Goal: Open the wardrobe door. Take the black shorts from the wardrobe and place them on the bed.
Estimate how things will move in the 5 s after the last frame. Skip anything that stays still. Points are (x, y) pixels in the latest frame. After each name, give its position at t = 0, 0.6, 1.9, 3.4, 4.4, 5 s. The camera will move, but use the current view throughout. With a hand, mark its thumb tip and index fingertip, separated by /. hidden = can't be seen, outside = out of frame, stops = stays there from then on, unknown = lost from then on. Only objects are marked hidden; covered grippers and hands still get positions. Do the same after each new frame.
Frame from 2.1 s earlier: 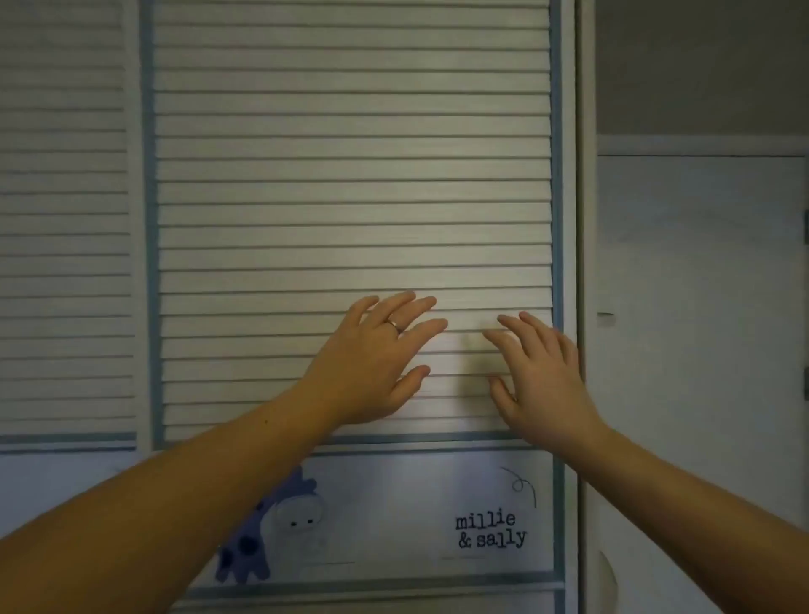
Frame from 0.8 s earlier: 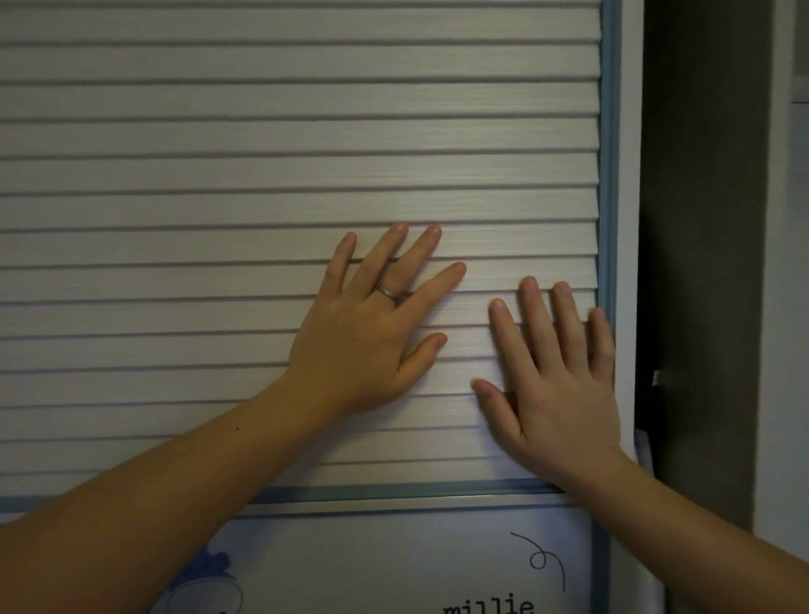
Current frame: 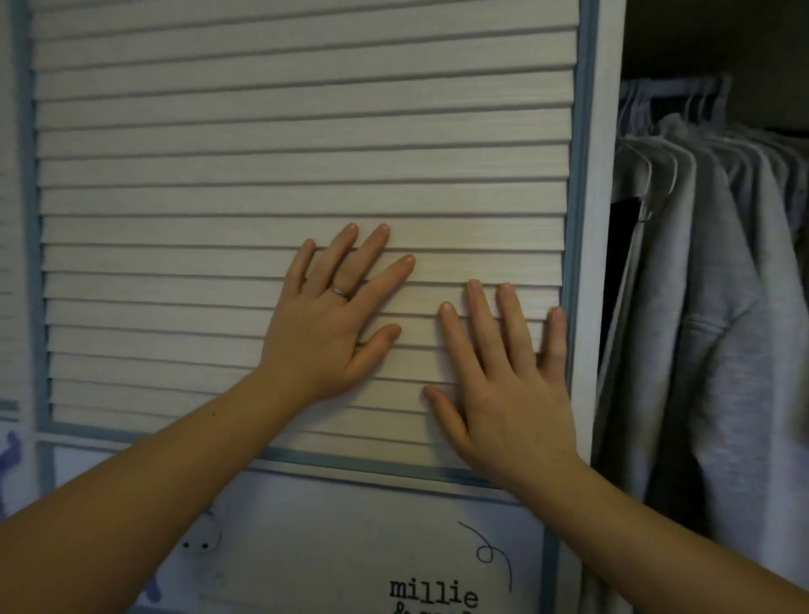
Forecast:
white louvered sliding wardrobe door: (303, 304) (203, 320) (114, 310) (299, 32) hidden hidden
black shorts on a hanger: (619, 260) (619, 260) (619, 260) (559, 293) (584, 281) outside
left hand: (395, 316)/(398, 254) (238, 334)/(226, 277) (157, 354)/(121, 298) (593, 208)/(591, 214) (568, 179)/(560, 149) outside
right hand: (436, 379)/(459, 304) (320, 402)/(307, 323) (232, 428)/(197, 368) (591, 149)/(609, 142) (643, 101)/(634, 111) unknown

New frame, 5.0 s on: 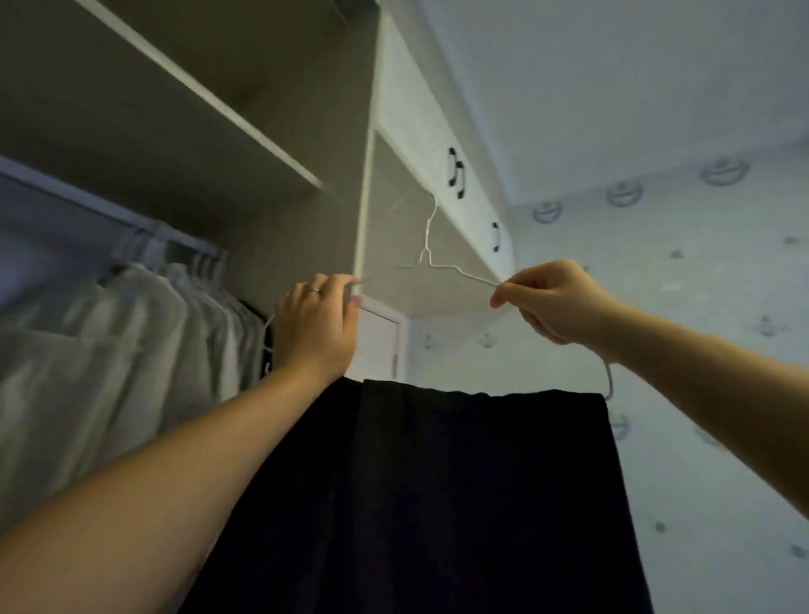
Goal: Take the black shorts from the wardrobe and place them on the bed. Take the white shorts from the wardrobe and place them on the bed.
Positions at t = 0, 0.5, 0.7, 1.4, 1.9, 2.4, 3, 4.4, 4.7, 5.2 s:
black shorts on a hanger: (436, 500) outside outside hidden hidden hidden hidden hidden hidden hidden
left hand: (353, 297)/(350, 290) outside outside unknown
right hand: (504, 290)/(498, 309) outside outside unknown

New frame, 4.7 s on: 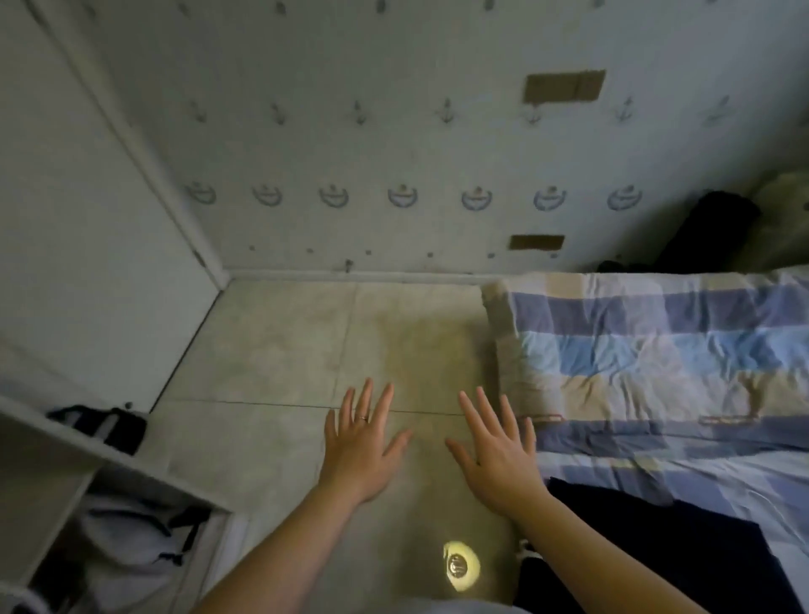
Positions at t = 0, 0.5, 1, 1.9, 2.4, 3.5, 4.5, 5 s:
white shorts on a hanger: hidden hidden hidden hidden hidden hidden (480, 146) (648, 404)
left hand: (408, 423)/(388, 379) outside unknown
right hand: (447, 432)/(463, 387) outside unknown

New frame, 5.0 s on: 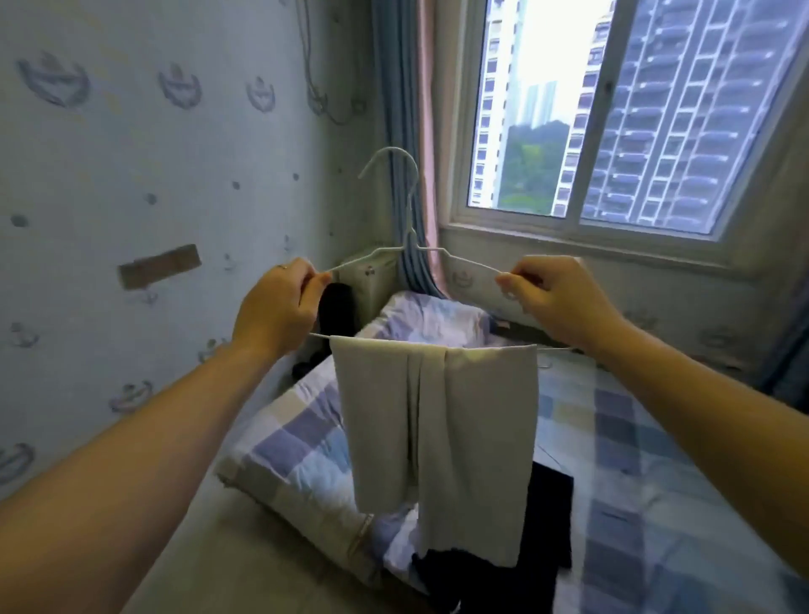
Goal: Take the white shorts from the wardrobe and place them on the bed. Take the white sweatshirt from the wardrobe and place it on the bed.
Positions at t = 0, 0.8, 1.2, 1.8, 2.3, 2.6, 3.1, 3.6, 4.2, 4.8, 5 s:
white shorts on a hanger: (440, 443) (483, 526) (487, 528) (482, 551) (481, 557) (481, 557) (481, 557) (481, 557) hidden hidden hidden
left hand: (325, 273)/(313, 292) (451, 371)/(439, 379) (478, 383)/(469, 388) (492, 407)/(486, 398) (488, 407)/(482, 397) (478, 384)/(470, 372) (469, 386)/(445, 374) (405, 479)/(361, 470) unknown
right hand: (499, 277)/(508, 299) (556, 409)/(557, 422) (565, 421)/(561, 424) (545, 430)/(554, 427) (526, 418)/(541, 417) (518, 393)/(532, 387) (496, 382)/(498, 362) (441, 455)/(415, 429) unknown

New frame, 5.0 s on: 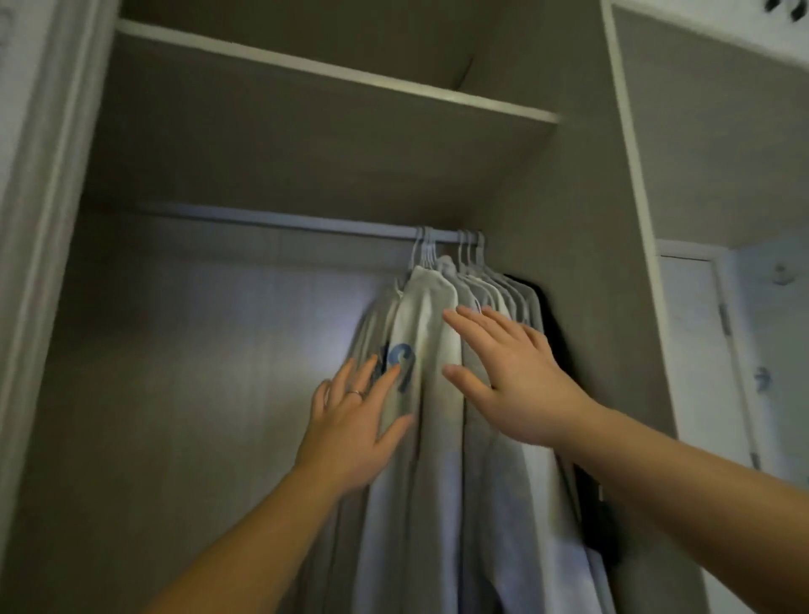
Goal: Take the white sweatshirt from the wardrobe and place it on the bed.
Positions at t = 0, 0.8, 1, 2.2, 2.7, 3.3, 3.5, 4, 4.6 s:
white sweatshirt with blue letters: (417, 443) (407, 374) (403, 374) (411, 378) (642, 400) hidden hidden hidden hidden
left hand: (408, 413)/(395, 359) (411, 321)/(397, 304) (410, 314)/(400, 302) (403, 291)/(390, 265) (592, 240)/(556, 199) unknown
right hand: (444, 362)/(443, 303) (414, 277)/(422, 274) (417, 275)/(424, 272) (447, 242)/(460, 257) (745, 126)/(782, 139) unknown

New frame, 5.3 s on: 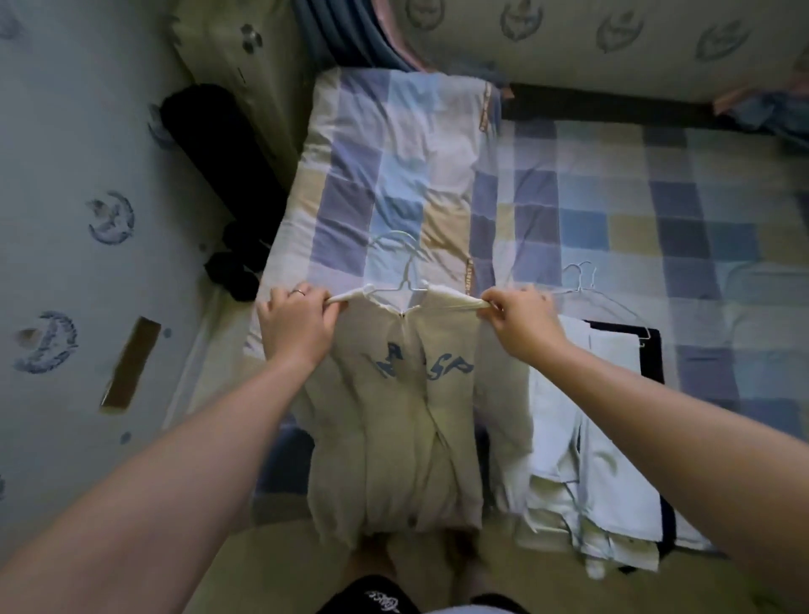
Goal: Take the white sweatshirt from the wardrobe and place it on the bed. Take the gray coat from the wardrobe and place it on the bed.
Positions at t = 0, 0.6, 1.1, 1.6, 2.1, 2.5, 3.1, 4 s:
white sweatshirt with blue letters: (404, 411) (398, 371) (398, 371) (398, 371) (398, 371) hidden hidden hidden
left hand: (336, 300)/(323, 309) (359, 295)/(346, 270) (397, 321)/(390, 280) (652, 490)/(654, 414) outside unknown
right hand: (482, 304)/(478, 305) (428, 301)/(453, 281) (451, 336)/(486, 308) (726, 557)/outside outside unknown

